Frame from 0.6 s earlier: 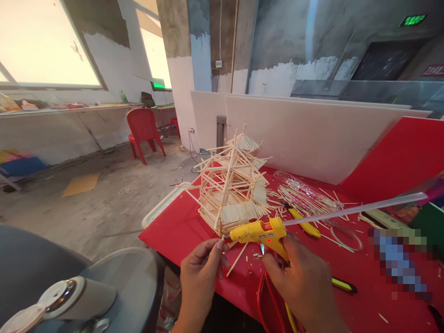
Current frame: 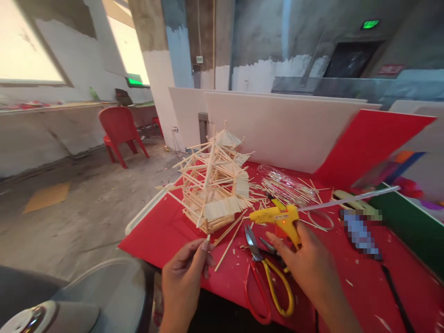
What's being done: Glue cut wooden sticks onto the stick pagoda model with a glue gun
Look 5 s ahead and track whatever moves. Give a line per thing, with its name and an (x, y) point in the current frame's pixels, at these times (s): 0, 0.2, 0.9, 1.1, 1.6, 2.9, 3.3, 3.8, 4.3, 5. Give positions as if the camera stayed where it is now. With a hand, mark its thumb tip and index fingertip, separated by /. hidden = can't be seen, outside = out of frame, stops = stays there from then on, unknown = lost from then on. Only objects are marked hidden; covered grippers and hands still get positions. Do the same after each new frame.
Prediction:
yellow hot glue gun: (280, 217) (327, 229) (302, 231) (295, 232) stops
short cut wooden stick: (207, 240) (207, 236) (199, 232) (200, 229) (206, 231) (207, 230) (207, 232) (204, 233) stops
left hand: (206, 245)/(209, 243) (207, 242)/(207, 239) (201, 234)/(203, 234) (201, 235)/(204, 233) (205, 242)/(209, 236) (208, 237)/(210, 235) (208, 240)/(210, 237) (204, 240)/(204, 238) (206, 240)/(206, 238) (207, 236)/(206, 242)
right hand: (275, 236)/(290, 225) (321, 243)/(328, 238) (268, 232)/(273, 215) (238, 231)/(235, 219) (216, 234)/(209, 233) (226, 235)/(217, 234) (220, 244)/(209, 241) (225, 248)/(216, 239) (222, 242)/(213, 237) (211, 246)/(203, 244)

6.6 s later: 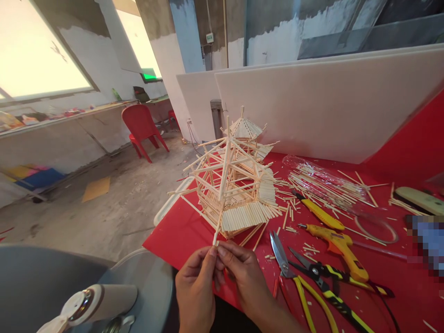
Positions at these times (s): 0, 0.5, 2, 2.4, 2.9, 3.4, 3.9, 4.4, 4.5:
left hand: (218, 250)/(219, 256) (218, 252)/(220, 254) (214, 243)/(212, 236) (213, 243)/(211, 237) (219, 244)/(213, 235) (220, 240)/(214, 235) stops
right hand: (219, 249)/(215, 263) (220, 247)/(218, 263) (222, 238)/(221, 242) (224, 237)/(222, 241) (225, 236)/(222, 240) (224, 238)/(225, 243) (223, 235)/(224, 242) (226, 235)/(226, 244) (227, 235)/(227, 244)

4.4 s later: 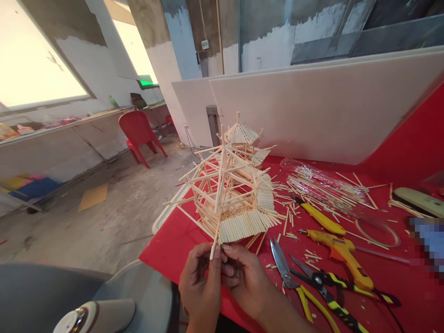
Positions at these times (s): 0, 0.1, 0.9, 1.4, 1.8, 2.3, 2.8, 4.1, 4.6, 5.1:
left hand: (219, 252)/(214, 249) (219, 251)/(214, 248) (219, 252)/(214, 248) (218, 252)/(213, 248) (220, 253)/(213, 247) (220, 252)/(214, 248) (220, 250)/(214, 248) (219, 251)/(216, 250) (216, 255)/(221, 251) (218, 257)/(224, 254)
right hand: (225, 248)/(226, 257) (226, 248)/(226, 257) (224, 246)/(225, 256) (226, 248)/(225, 256) (226, 248)/(223, 254) (228, 247)/(225, 255) (227, 247)/(225, 254) (223, 250)/(221, 258) (221, 248)/(218, 261) (221, 248)/(218, 262)

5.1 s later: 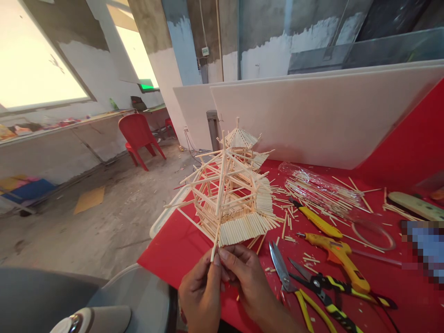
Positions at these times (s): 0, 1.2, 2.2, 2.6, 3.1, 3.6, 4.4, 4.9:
left hand: (219, 259)/(224, 257) (219, 259)/(221, 253) (221, 259)/(221, 252) (220, 260)/(220, 251) (220, 260)/(219, 251) (219, 260)/(219, 249) (220, 259)/(219, 249) (221, 258)/(222, 252)

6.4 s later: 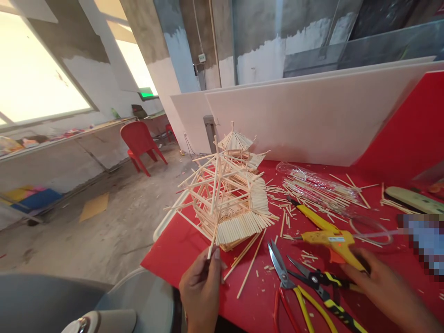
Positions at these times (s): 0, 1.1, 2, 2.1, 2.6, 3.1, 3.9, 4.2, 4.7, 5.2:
yellow hot glue gun: (336, 241) (259, 226) (257, 223) (257, 223) (250, 220) (243, 222) (244, 226) (246, 229) (260, 239) (259, 238)
right hand: (341, 257)/(343, 252) (255, 240)/(267, 229) (255, 236)/(266, 226) (254, 236)/(266, 227) (254, 232)/(263, 219) (254, 233)/(261, 213) (255, 237)/(263, 220) (257, 238)/(264, 222) (261, 255)/(274, 242) (261, 252)/(268, 242)

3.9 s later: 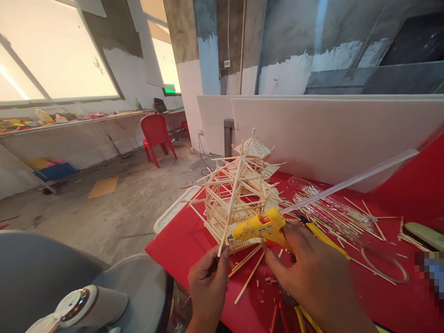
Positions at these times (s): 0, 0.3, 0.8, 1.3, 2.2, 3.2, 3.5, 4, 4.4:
yellow hot glue gun: (264, 228) (265, 231) (275, 244) (271, 243) (268, 243) (354, 267) (345, 258) (295, 222) (240, 222)
left hand: (227, 251)/(229, 249) (226, 252)/(228, 248) (225, 253)/(225, 249) (226, 252)/(224, 245) (227, 254)/(225, 251) (234, 269)/(226, 263) (216, 257)/(217, 259) (207, 236)/(207, 228) (209, 224)/(206, 214)
right hand: (269, 242)/(278, 227) (271, 244)/(279, 230) (273, 261)/(287, 252) (274, 258)/(279, 251) (271, 257)/(279, 250) (355, 278)/(350, 289) (346, 284)/(341, 281) (290, 247)/(309, 265) (228, 247)/(258, 227)

